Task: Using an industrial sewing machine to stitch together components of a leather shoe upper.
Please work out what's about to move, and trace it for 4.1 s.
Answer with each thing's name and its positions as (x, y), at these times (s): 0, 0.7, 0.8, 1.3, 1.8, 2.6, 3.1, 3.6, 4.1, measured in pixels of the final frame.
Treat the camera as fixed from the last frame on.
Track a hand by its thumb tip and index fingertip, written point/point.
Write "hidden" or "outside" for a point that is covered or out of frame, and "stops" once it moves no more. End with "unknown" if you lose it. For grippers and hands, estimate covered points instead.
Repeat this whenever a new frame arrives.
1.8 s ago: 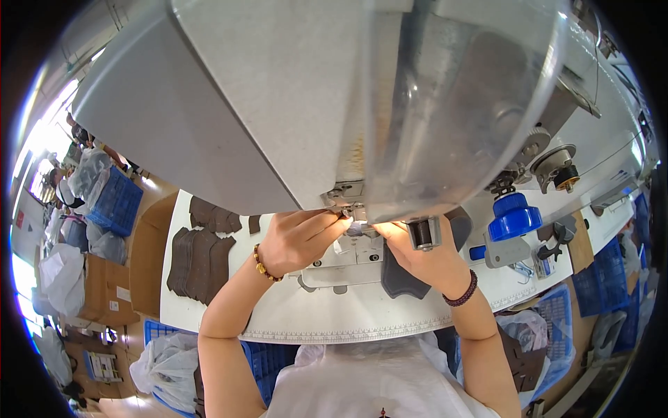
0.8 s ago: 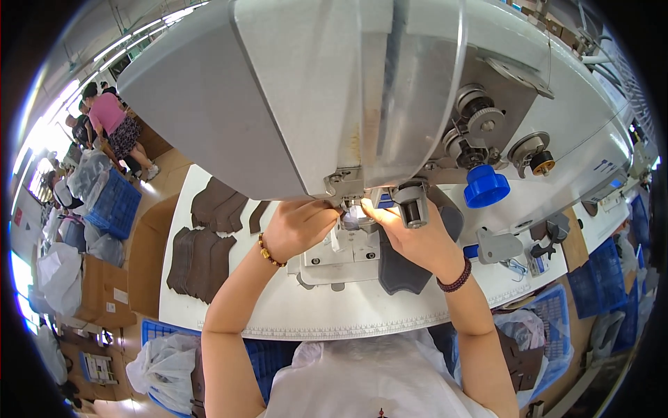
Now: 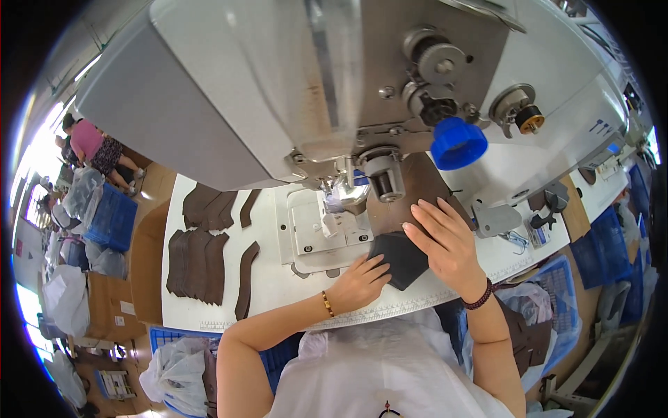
brown leather shoe upper with round badge: (412, 222) (418, 252) (429, 226) (392, 264) (388, 246) (393, 253) (394, 256) (405, 249) (413, 244)
curved brown leather strip: (245, 278) (245, 278) (245, 278) (243, 283) (237, 267) (345, 251) (346, 247) (356, 244) (374, 236)
left hand: (380, 286)/(390, 274) (375, 284)/(381, 270) (368, 252)/(372, 240) (253, 261)/(243, 256) (240, 231)/(236, 227) (326, 233)/(339, 220) (325, 233)/(338, 220) (329, 231)/(339, 209) (340, 232)/(343, 214)
right hand: (427, 239)/(412, 223) (423, 287)/(422, 249) (410, 271)/(410, 236) (408, 231)/(411, 208) (384, 206)/(399, 194) (383, 210)/(377, 192) (382, 210)/(378, 192) (397, 205)/(385, 198) (396, 192)/(387, 179)

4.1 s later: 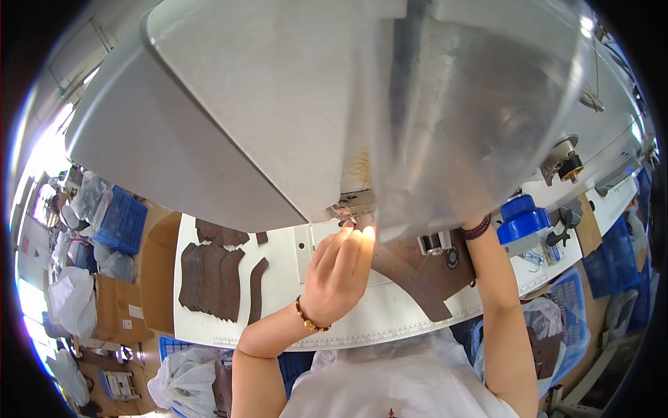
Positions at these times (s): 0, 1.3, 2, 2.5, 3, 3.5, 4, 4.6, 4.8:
brown leather shoe upper with round badge: (433, 266) (441, 255) (436, 252) (434, 256) (423, 267) (418, 269) stops
curved brown leather strip: (407, 277) (389, 292) (402, 281) (391, 279) (359, 279) (362, 282) (362, 287) (357, 275) (353, 270)
left hand: (363, 257)/(367, 241) (349, 260)/(368, 240) (361, 268)/(369, 249) (356, 254)/(367, 239) (345, 256)/(359, 234) (349, 276)/(366, 257) (354, 273)/(362, 254) (350, 262)/(361, 241) (348, 259)/(359, 236)
right hand: (417, 214)/(408, 200) (425, 304)/(414, 288) (429, 302)/(416, 289) (415, 309)/(407, 292) (373, 325)/(368, 299) (391, 333)/(383, 313) (383, 338)/(377, 318) (382, 328)/(375, 307) (384, 322)/(374, 300)

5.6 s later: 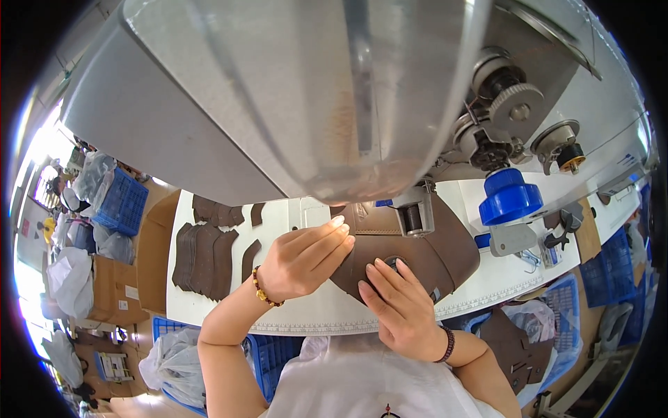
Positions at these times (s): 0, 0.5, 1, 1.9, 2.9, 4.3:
brown leather shoe upper with round badge: (407, 248) (410, 249) (425, 243) (418, 223) (411, 225) hidden
curved brown leather strip: (343, 256) (342, 255) (340, 242) hidden hidden hidden
left hand: (337, 250)/(345, 240) (336, 245)/(346, 233) (326, 236)/(340, 221) (334, 250)/(344, 236) (334, 247)/(341, 243) (327, 215)/(332, 214)
right hand: (378, 306)/(366, 284) (374, 299)/(364, 278) (385, 277)/(366, 254) (385, 254)/(372, 239) (396, 266)/(380, 247) (395, 230)/(391, 209)

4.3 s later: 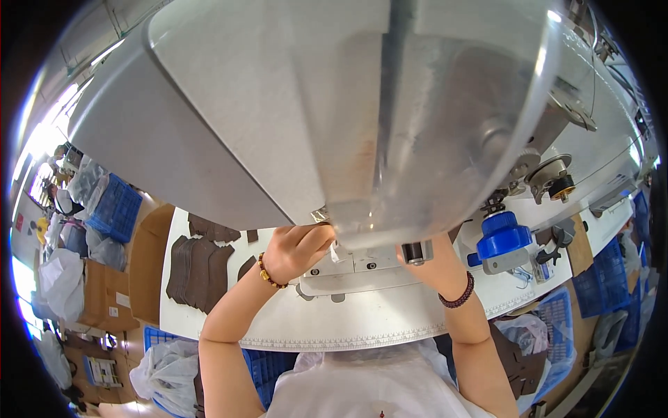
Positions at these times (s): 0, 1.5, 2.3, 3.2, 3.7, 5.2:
brown leather shoe upper with round badge: hidden (411, 283) (212, 389) hidden hidden (203, 395)
brown leather shoe upper with zipper: hidden hidden hidden (495, 372) (505, 368) (396, 317)
left hand: (324, 234)/(330, 234) (317, 363)/(312, 366) (186, 388)/(170, 386) (256, 246)/(254, 231) (298, 286)/(302, 276) (406, 333)/(397, 322)
right hand: (391, 251)/(388, 230) (412, 380)/(424, 328) (400, 336)/(400, 299) (525, 360)/(535, 359) (519, 355)/(530, 356) (436, 315)/(421, 314)

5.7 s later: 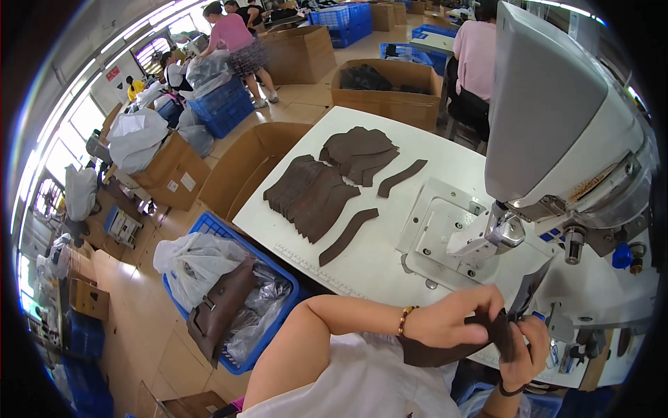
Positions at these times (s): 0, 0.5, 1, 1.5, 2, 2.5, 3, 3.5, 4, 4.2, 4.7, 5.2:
brown leather shoe upper with zipper: (480, 332) (472, 297) (479, 307) (478, 301) (499, 293) (486, 325) (488, 301) (489, 304) (484, 307) (478, 311) (484, 311) (490, 312)
curved brown leather strip: (401, 177) (401, 177) (401, 177) (401, 177) (401, 177) (405, 206) (412, 260) (432, 274) (431, 272) (440, 270) (439, 276) (448, 279)
left hand: (487, 345)/(489, 328) (483, 246)/(480, 260) (464, 311)/(471, 290) (467, 286)/(465, 276) (450, 203)/(443, 206) (425, 166)/(431, 164) (454, 246)/(466, 233) (464, 252)/(481, 248) (464, 248)/(481, 246) (466, 248)/(484, 246) (469, 239)/(489, 238) (472, 248)/(493, 241)
right hand: (506, 330)/(511, 324) (456, 340)/(457, 338) (466, 318)/(492, 280) (461, 316)/(488, 285) (521, 259)/(527, 259) (522, 295)/(522, 293) (514, 279)/(523, 260) (505, 277)/(517, 254) (504, 280)/(515, 249) (519, 276)/(515, 250) (515, 260)/(511, 245) (536, 247)/(529, 235)

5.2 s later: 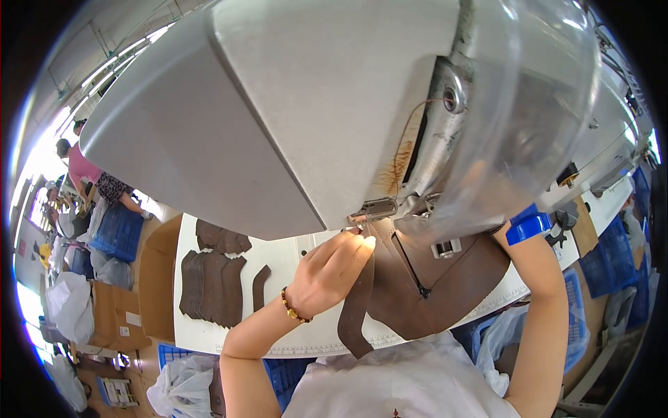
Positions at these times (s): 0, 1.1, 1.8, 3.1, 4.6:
brown leather shoe upper with zipper: (433, 280) (426, 268) (427, 281) (415, 278) (417, 268)
curved brown leather strip: (357, 298) (347, 303) (348, 303) (353, 311) (361, 306)
left hand: (358, 259)/(371, 242) (361, 252)/(372, 232) (356, 256)/(366, 236) (372, 246)/(374, 233) (373, 251)/(384, 233)
right hand: (437, 195)/(423, 188) (488, 262)/(492, 209) (466, 297)/(483, 277) (471, 280)/(507, 265) (480, 277)/(484, 244)

